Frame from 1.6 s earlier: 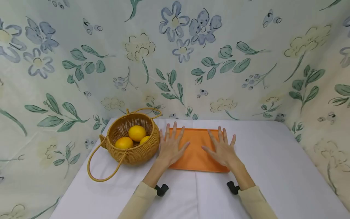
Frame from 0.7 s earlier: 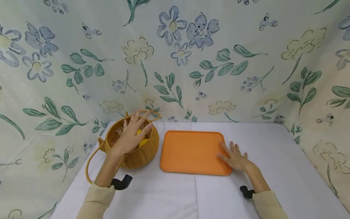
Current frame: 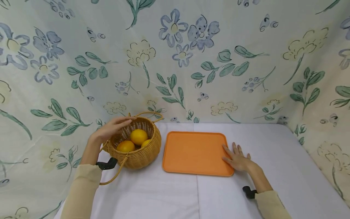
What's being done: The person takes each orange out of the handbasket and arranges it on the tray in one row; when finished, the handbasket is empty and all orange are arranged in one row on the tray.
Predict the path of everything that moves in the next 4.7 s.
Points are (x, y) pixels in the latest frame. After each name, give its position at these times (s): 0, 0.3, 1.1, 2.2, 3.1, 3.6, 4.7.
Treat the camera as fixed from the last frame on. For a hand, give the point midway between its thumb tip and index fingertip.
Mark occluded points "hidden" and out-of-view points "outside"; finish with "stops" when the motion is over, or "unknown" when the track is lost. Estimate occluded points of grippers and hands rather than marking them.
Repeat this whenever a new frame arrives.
yellow-orange citrus fruit: (139, 136) (139, 136) (139, 136) (140, 138) (139, 138) hidden (158, 118)
left hand: (135, 120) (135, 120) (139, 125) (144, 134) (143, 135) unknown

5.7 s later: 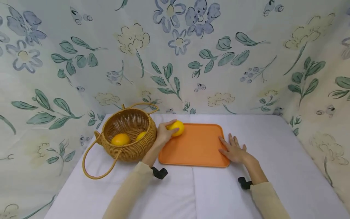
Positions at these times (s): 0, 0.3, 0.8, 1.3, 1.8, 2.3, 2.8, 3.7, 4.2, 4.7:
left hand: (179, 124) (178, 124) (177, 126) (177, 126) (177, 125) (175, 125) (174, 124) stops

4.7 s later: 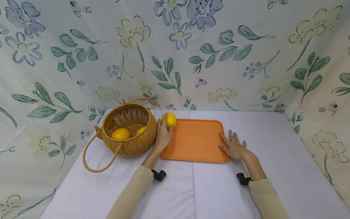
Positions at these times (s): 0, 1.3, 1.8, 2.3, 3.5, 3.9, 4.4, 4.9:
deep orange citrus fruit: (121, 134) (121, 134) (121, 134) (121, 134) (124, 135) (126, 132) (128, 132) (130, 130)
left hand: (172, 119) (130, 110) (132, 120) (130, 127) (132, 133) (133, 128) (134, 130) (136, 128)

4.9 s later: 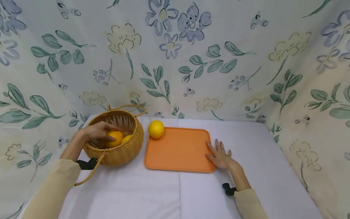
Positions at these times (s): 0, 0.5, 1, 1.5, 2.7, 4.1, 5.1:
deep orange citrus fruit: (114, 138) (114, 129) (120, 115) (148, 115) (174, 130) stops
left hand: (121, 136) (119, 124) (123, 112) (153, 113) (182, 128) (177, 127) (172, 124)

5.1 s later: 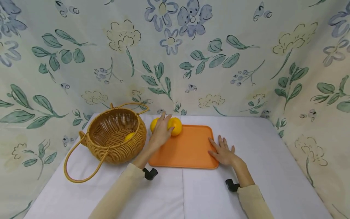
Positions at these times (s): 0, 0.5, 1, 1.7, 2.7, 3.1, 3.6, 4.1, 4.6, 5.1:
left hand: (175, 121) (142, 108) (128, 114) (134, 130) (130, 138) (131, 138) (132, 138) (133, 139) (131, 139) (134, 132)

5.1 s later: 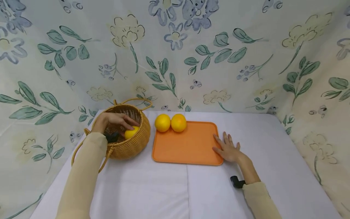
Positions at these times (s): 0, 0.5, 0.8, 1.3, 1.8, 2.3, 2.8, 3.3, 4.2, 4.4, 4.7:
yellow-orange citrus fruit: (132, 132) (132, 133) (132, 132) (132, 131) (131, 128) (126, 124) (154, 111) (189, 117) (200, 127) stops
left hand: (139, 129) (138, 130) (138, 128) (138, 129) (135, 124) (130, 119) (153, 108) (193, 113) (205, 126) stops

